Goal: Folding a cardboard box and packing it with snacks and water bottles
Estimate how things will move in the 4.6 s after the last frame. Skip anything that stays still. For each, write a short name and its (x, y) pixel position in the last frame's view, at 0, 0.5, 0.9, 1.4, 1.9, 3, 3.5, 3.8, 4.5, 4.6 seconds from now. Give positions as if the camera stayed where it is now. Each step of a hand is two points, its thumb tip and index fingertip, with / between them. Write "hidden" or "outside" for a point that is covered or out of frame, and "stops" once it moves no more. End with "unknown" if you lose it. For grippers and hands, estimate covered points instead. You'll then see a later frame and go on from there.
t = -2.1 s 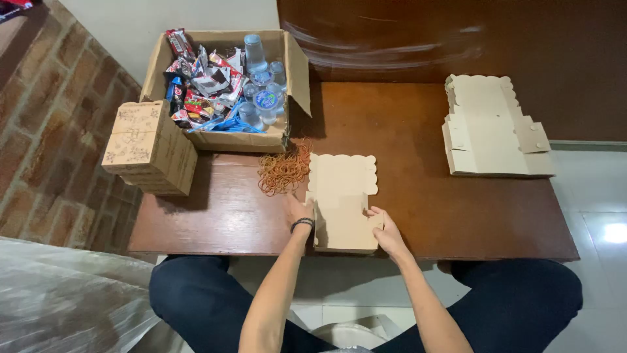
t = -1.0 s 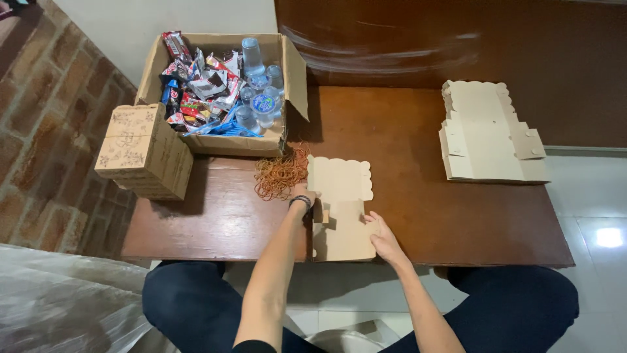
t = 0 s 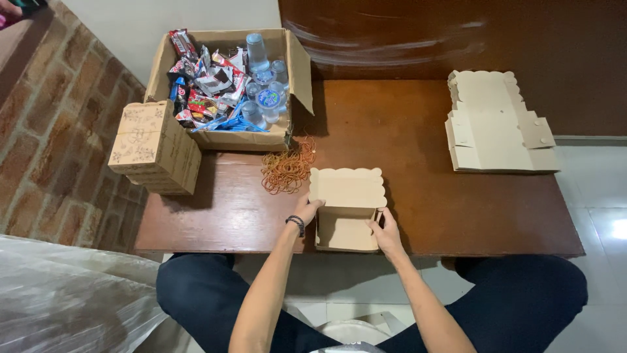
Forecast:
left hand: (326, 201)/(322, 192) (324, 201)/(314, 193) (322, 191)/(294, 182) (376, 226)/(375, 210) (376, 217)/(369, 217) (369, 215)/(368, 217) stops
right hand: (365, 221)/(370, 209) (367, 207)/(370, 213) (368, 208)/(371, 203) (361, 216)/(363, 203) (359, 216)/(365, 212) (378, 221)/(371, 223) (378, 222)/(373, 226) (375, 219)/(371, 225) stops

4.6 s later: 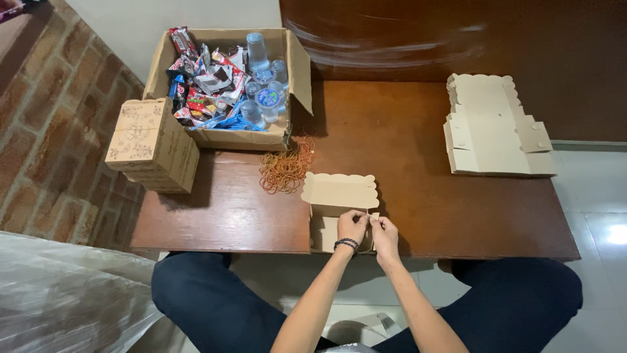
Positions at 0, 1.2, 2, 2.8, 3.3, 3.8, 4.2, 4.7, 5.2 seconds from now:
left hand: (367, 214)/(366, 215) (367, 216)/(369, 217) (365, 218)/(366, 219) (368, 222)/(370, 224) (320, 228)/(317, 221) (321, 217)/(309, 218) (316, 219)/(314, 220) (316, 219)/(314, 224) (310, 217)/(315, 222)
right hand: (373, 220)/(369, 225) (372, 218)/(369, 222) (368, 215)/(370, 221) (375, 217)/(377, 224) (368, 218)/(376, 226) (339, 207)/(343, 210) (321, 209)/(322, 213) (318, 207)/(317, 212) (320, 216)/(318, 218)

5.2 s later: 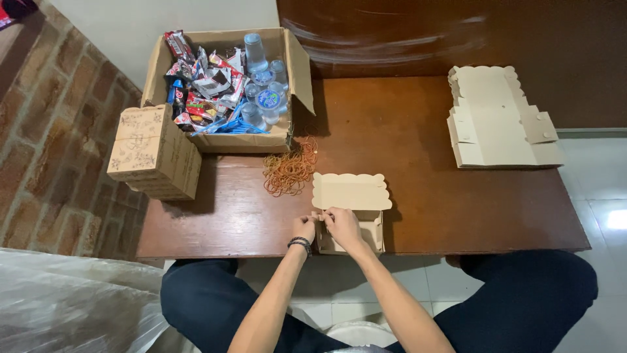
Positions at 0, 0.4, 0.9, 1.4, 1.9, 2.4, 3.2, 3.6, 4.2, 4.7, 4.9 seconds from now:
left hand: (313, 217)/(319, 221) (321, 216)/(318, 219) (321, 217)/(321, 220) (324, 214)/(324, 218) (319, 215)/(322, 222) (313, 215)/(317, 221) (324, 215)/(323, 215) (327, 210)/(320, 211) (321, 212)/(318, 224) (319, 217)/(315, 226) (322, 210)/(319, 217)
right hand: (324, 215)/(322, 218) (326, 214)/(326, 217) (324, 216)/(324, 217) (328, 213)/(325, 213) (325, 213)/(323, 213) (326, 213)/(324, 215) (325, 214)/(322, 215) (330, 215)/(326, 218) (326, 219)/(323, 217) (330, 218)/(328, 218) (345, 203)/(341, 207)

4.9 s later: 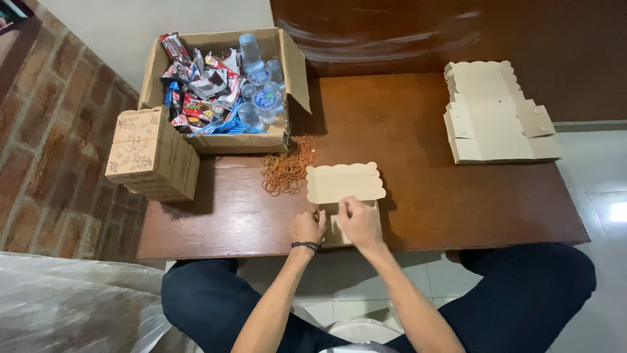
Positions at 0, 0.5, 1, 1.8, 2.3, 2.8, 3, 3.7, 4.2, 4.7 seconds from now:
small kraft cardboard box with scalloped lid: (346, 203) (348, 202) (354, 214) (354, 218) (357, 216) (360, 215) (359, 213) (376, 223) (359, 222) (356, 219)
left hand: (321, 211)/(319, 218) (317, 198)/(309, 187) (318, 209)/(318, 201) (319, 207)/(326, 199) (324, 212)/(327, 201) (322, 208)/(331, 199) (323, 206)/(331, 205) (337, 222)/(344, 223) (324, 209)/(334, 211) (320, 206)/(327, 203)
right hand: (343, 204)/(339, 207) (380, 191)/(392, 182) (386, 193)/(386, 177) (389, 198)/(380, 201) (389, 198)/(379, 201) (392, 205)/(381, 198) (372, 212)/(378, 185) (349, 221)/(350, 220) (370, 210)/(370, 209) (389, 202)/(388, 202)

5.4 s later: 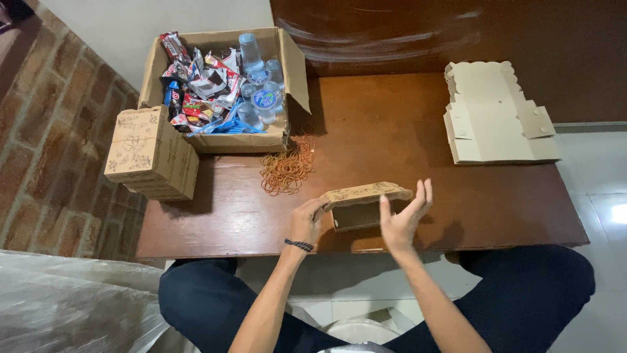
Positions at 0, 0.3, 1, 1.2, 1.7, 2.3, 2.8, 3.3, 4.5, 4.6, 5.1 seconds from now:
small kraft cardboard box with scalloped lid: (362, 206) (368, 209) (376, 210) (379, 206) stops
left hand: (321, 207)/(330, 204) (321, 209)/(331, 204) (332, 212)/(343, 211) (333, 210)/(340, 210) (341, 212)/(344, 211) (346, 214)/(347, 210) stops
right hand: (385, 197)/(422, 179) (353, 212)/(361, 214) (352, 224)/(358, 213) (347, 221)/(350, 213) (350, 215)/(348, 215) (349, 215)/(346, 217) (349, 214)/(350, 217) (349, 215)/(351, 217) (347, 215)/(346, 216) (349, 214)/(349, 215) (352, 213)/(352, 217)

